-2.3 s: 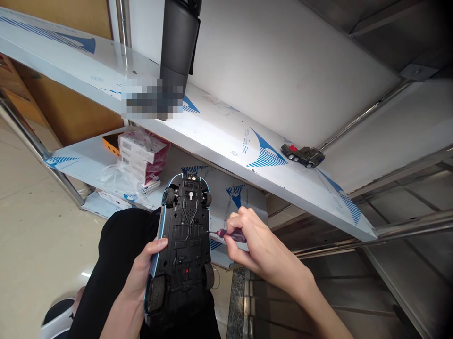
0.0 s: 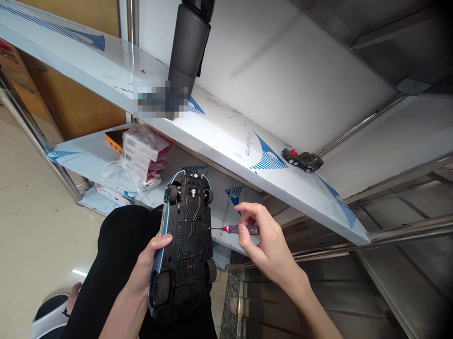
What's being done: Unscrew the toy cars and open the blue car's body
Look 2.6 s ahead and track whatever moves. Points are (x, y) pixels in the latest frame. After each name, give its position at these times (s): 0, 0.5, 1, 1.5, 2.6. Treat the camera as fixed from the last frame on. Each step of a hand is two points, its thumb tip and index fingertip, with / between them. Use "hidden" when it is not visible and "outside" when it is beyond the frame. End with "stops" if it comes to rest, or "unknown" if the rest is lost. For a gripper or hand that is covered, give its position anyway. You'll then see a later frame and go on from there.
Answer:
right hand: (240, 223)/(235, 213) (240, 221)/(233, 219) (236, 223)/(231, 220) (235, 223)/(230, 223) (236, 224)/(232, 226)

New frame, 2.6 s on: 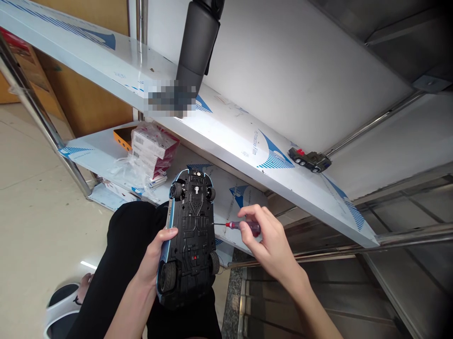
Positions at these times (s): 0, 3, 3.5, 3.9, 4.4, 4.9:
purple and red screwdriver: (238, 225) (225, 232) (219, 235) (230, 234) (303, 191) (253, 260)
right hand: (242, 222)/(239, 223) (234, 225)/(229, 231) (222, 233)/(218, 233) (229, 231)/(227, 238) (298, 184)/(302, 192) (254, 257)/(244, 258)

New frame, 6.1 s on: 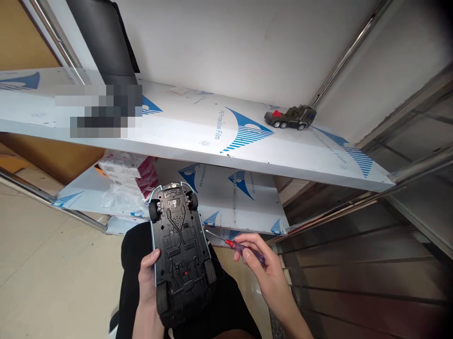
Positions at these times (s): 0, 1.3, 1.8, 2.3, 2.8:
blue toy car with black chassis: (180, 252) (187, 252) (194, 255) stops
purple and red screwdriver: (239, 248) (282, 141) stops
left hand: (161, 247)/(176, 240) (179, 235)/(177, 221) (198, 244)/(188, 218) (196, 242)/(187, 218) (202, 245)/(192, 217)
right hand: (245, 248)/(237, 246) (189, 268)/(209, 223) (201, 272)/(204, 232) (199, 290)/(204, 232) (200, 281)/(209, 232)

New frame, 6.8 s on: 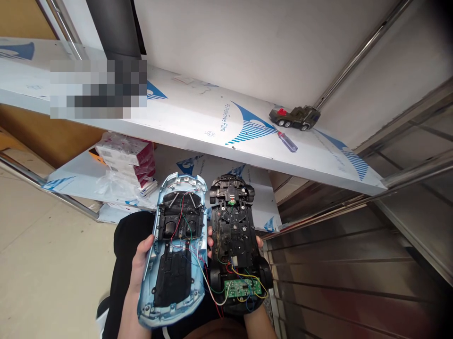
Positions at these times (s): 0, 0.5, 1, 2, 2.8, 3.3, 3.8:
blue toy car with black chassis: (202, 249) (204, 246) (198, 242) (184, 246) (186, 241) (192, 240) (193, 233)
left hand: (160, 230)/(188, 215) (163, 234)/(188, 221) (176, 230)/(173, 213) (186, 232)/(173, 210) (171, 227)/(171, 210) (184, 227)/(175, 209) (193, 230)/(187, 212)
right hand: (252, 231)/(211, 231) (256, 228)/(213, 226) (235, 238)/(216, 219) (190, 261)/(203, 216) (209, 229)/(203, 218) (212, 232)/(205, 224) (220, 221)/(211, 216)

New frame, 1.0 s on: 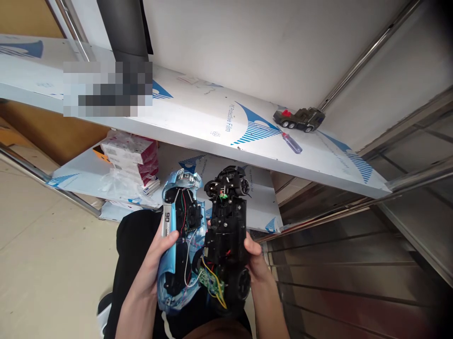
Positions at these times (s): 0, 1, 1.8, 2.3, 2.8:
blue toy car with black chassis: (202, 241) (189, 244) (190, 240) (196, 239) (197, 232)
left hand: (180, 229)/(177, 212) (191, 230)/(177, 209) (176, 225)/(175, 209) (188, 225)/(179, 208) (198, 229)/(190, 211)
right hand: (239, 238)/(220, 219) (194, 260)/(207, 215) (213, 228)/(206, 217) (216, 231)/(209, 224) (223, 220)/(214, 216)

